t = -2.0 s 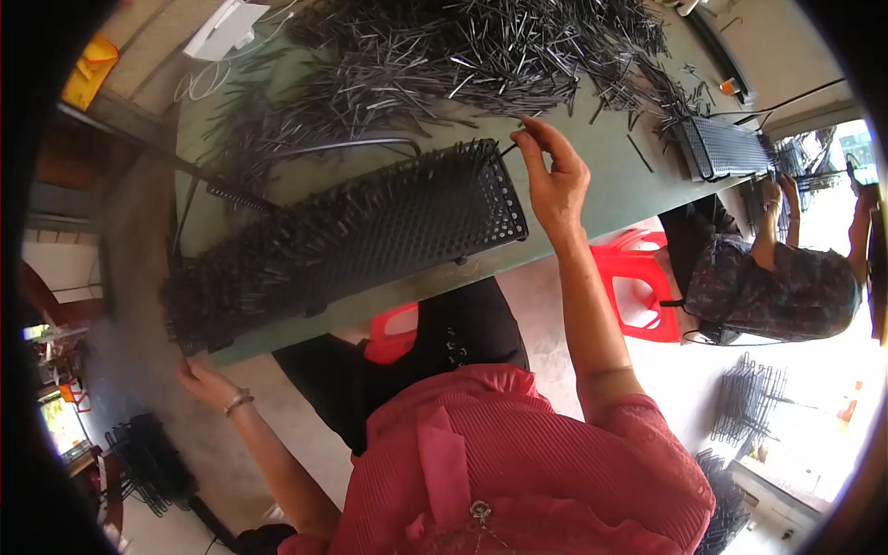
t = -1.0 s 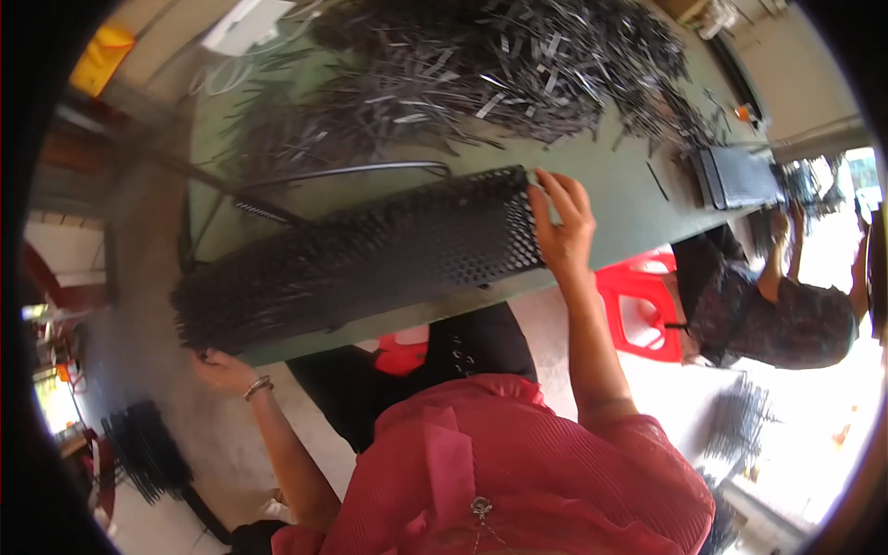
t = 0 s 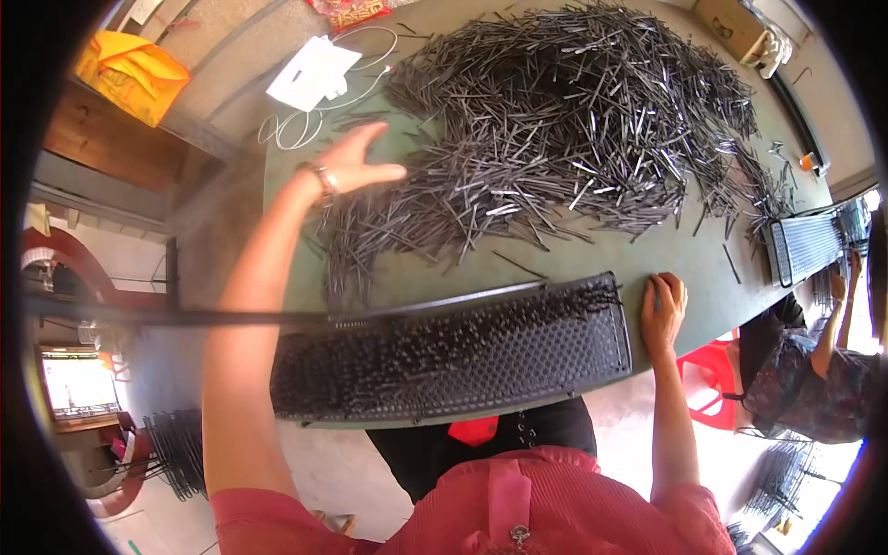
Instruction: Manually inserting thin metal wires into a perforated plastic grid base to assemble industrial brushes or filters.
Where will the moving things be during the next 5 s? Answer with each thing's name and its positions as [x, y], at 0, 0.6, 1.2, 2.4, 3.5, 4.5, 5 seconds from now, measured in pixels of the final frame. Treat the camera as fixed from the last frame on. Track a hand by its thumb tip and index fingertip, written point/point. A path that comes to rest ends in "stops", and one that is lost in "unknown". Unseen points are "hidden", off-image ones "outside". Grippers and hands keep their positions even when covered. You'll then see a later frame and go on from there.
bundle of thin dark wires: hidden hidden hidden [400, 154] [339, 128] [400, 473] [487, 465]
left hand: [401, 175]/[381, 124] [463, 203]/[445, 161] [445, 241]/[438, 164] [421, 150]/[413, 144] [339, 99]/[344, 111] [387, 465]/[391, 453] [501, 467]/[507, 442]

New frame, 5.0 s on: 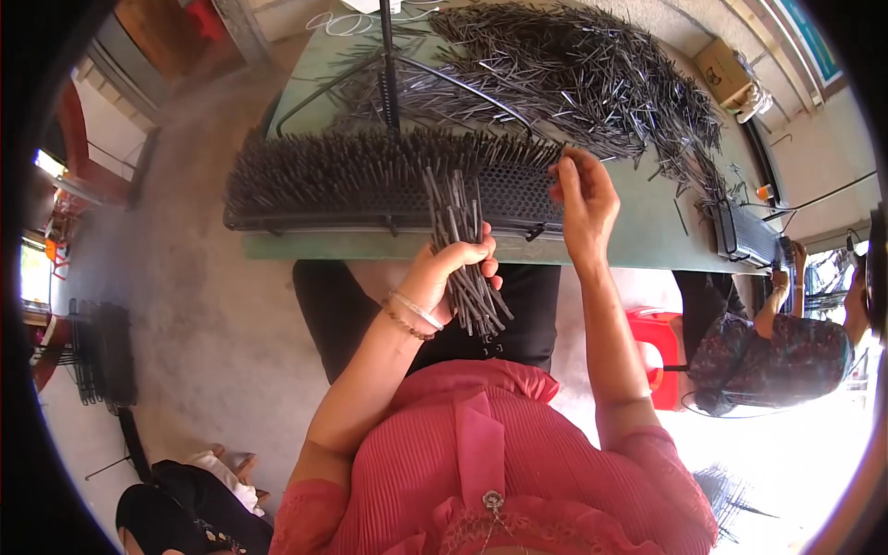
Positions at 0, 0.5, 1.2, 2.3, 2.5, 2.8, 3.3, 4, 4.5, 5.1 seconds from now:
bundle of thin dark wires: [463, 253] [462, 262] [463, 254] [474, 261] [472, 257] [486, 263] [498, 265] [489, 263] stops
few thin dark wires: hidden hidden hidden hidden hidden hidden [519, 199] [531, 139] [528, 143] hidden
left hand: [481, 248]/[488, 230] [474, 256]/[481, 241] [479, 261]/[491, 239] [494, 262]/[498, 247] [495, 261]/[497, 253] [505, 279]/[512, 257] [513, 285]/[519, 266] [505, 259]/[513, 246] stops
right hand: [567, 163]/[563, 152] [518, 139]/[521, 123] [500, 184]/[502, 185] [518, 154]/[520, 145] [510, 165]/[515, 156] [502, 187]/[492, 199] [535, 169]/[522, 177] [546, 134]/[541, 129] [541, 145]/[537, 137] [529, 161]/[528, 144]

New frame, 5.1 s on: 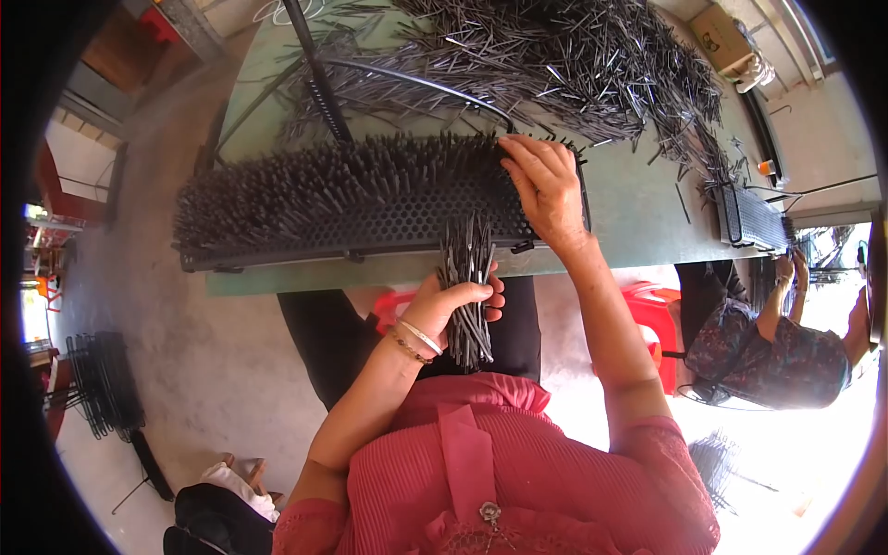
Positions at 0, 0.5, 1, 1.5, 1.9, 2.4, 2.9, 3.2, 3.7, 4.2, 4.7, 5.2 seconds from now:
bundle of thin dark wires: [468, 289] [478, 293] [479, 291] [478, 285] [477, 287] [472, 289] [471, 290] [487, 294] [488, 297] [482, 286] [478, 289] [462, 246]
few thin dark wires: hidden hidden [539, 168] [541, 140] [536, 145] hidden hidden hidden hidden hidden hidden hidden
thin dark wire: hidden hidden hidden hidden hidden hidden hidden hidden [554, 166] [545, 141] [528, 143] hidden
left hand: [485, 287]/[495, 268] [500, 306]/[512, 273] [499, 288]/[510, 267] [495, 287]/[505, 269] [498, 289]/[507, 267] [492, 289]/[498, 267] [491, 292]/[497, 264] [508, 319]/[522, 289] [508, 307]/[521, 276] [500, 281]/[509, 264] [501, 277]/[500, 274] [495, 244]/[491, 232]
right hand: [509, 164]/[507, 144] [502, 215]/[496, 224] [566, 136]/[558, 137] [550, 132]/[553, 128] [544, 143]/[557, 135] [520, 156]/[527, 145] [535, 152]/[537, 139] [501, 212]/[488, 227] [579, 148]/[561, 146] [562, 132]/[559, 122] [534, 151]/[538, 143] [571, 204]/[528, 196]

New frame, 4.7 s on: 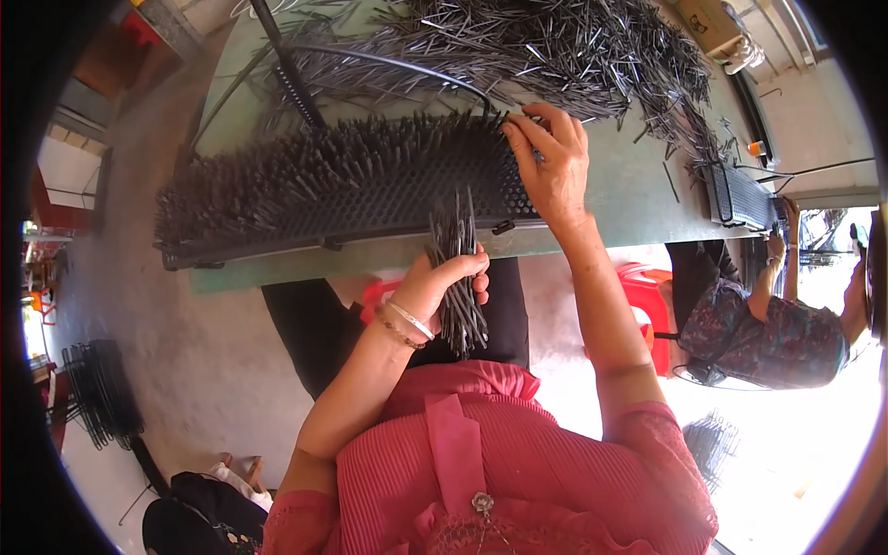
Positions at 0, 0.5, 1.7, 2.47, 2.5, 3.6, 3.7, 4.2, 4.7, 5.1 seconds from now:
bundle of thin dark wires: [458, 272] [436, 227] [459, 270] [455, 270] [456, 270] [472, 264] [468, 264] [467, 261] [471, 260] [465, 255]
thin dark wire: hidden hidden [507, 226] [507, 120] [506, 120] hidden hidden hidden hidden hidden
left hand: [481, 259]/[480, 256] [470, 224]/[466, 212] [486, 261]/[489, 253] [477, 264]/[483, 252] [478, 264]/[485, 252] [496, 261]/[500, 254] [492, 264]/[495, 256] [491, 261]/[496, 257] [499, 258]/[507, 248] [491, 249]/[494, 240]
right hand: [512, 129]/[516, 121] [551, 180]/[507, 174] [513, 205]/[499, 199] [517, 132]/[522, 115] [514, 134]/[517, 121] [553, 123]/[561, 107] [547, 124]/[555, 109] [526, 136]/[530, 123] [501, 224]/[498, 227] [536, 203]/[523, 205]

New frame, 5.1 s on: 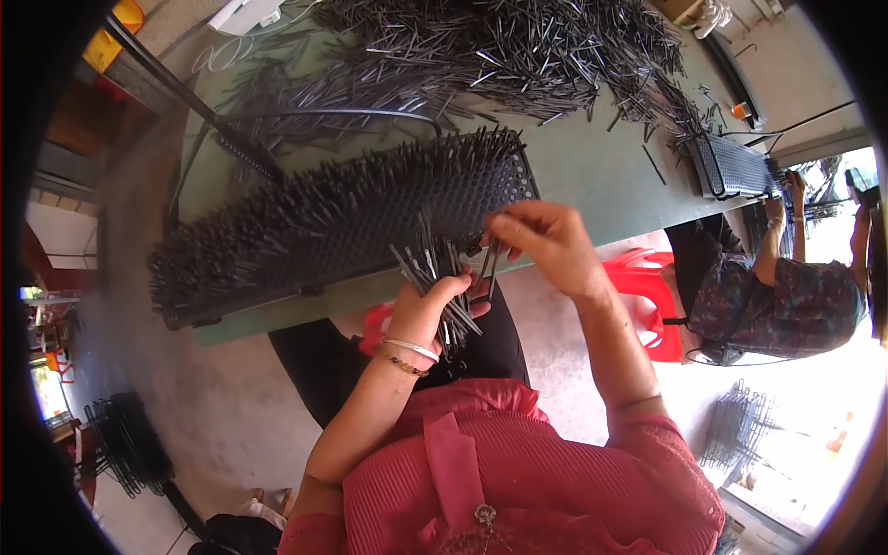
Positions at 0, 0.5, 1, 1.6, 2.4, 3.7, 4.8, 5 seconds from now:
bundle of thin dark wires: [438, 284] [443, 289] [442, 289] [442, 293] [442, 293] [443, 295] [453, 297] [460, 288]
few thin dark wires: [491, 261] [508, 135] [496, 127] hidden hidden hidden hidden hidden
left hand: [462, 275]/[467, 263] [465, 284]/[472, 270] [460, 283]/[468, 278] [459, 284]/[470, 280] [461, 288]/[470, 284] [463, 293]/[473, 287] [478, 302]/[484, 293] [484, 299]/[490, 288]
right hand: [499, 222]/[489, 224] [522, 127]/[518, 117] [508, 132]/[508, 119] [499, 138]/[500, 122] [510, 145]/[509, 129] [499, 148]/[493, 131] [495, 208]/[487, 204] [501, 209]/[493, 207]

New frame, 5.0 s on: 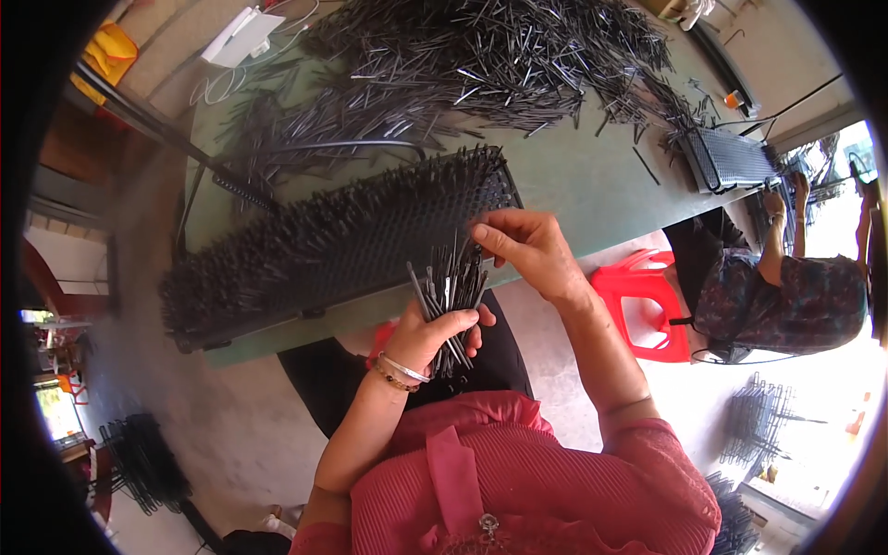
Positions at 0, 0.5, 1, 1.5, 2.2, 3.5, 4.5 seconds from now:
bundle of thin dark wires: [450, 305] [466, 305] [474, 299] stops
few thin dark wires: hidden hidden [530, 185] [516, 149] [485, 152] hidden hidden
left hand: [472, 314]/[479, 304] [489, 317]/[493, 302] [500, 303]/[507, 285] [496, 294]/[506, 283] [503, 299]/[511, 291] stops
right hand: [483, 227]/[476, 225] [494, 235]/[487, 234] [531, 177]/[525, 178] [519, 139]/[523, 132] [496, 156]/[498, 143] [491, 241]/[491, 245] [517, 135]/[519, 128]

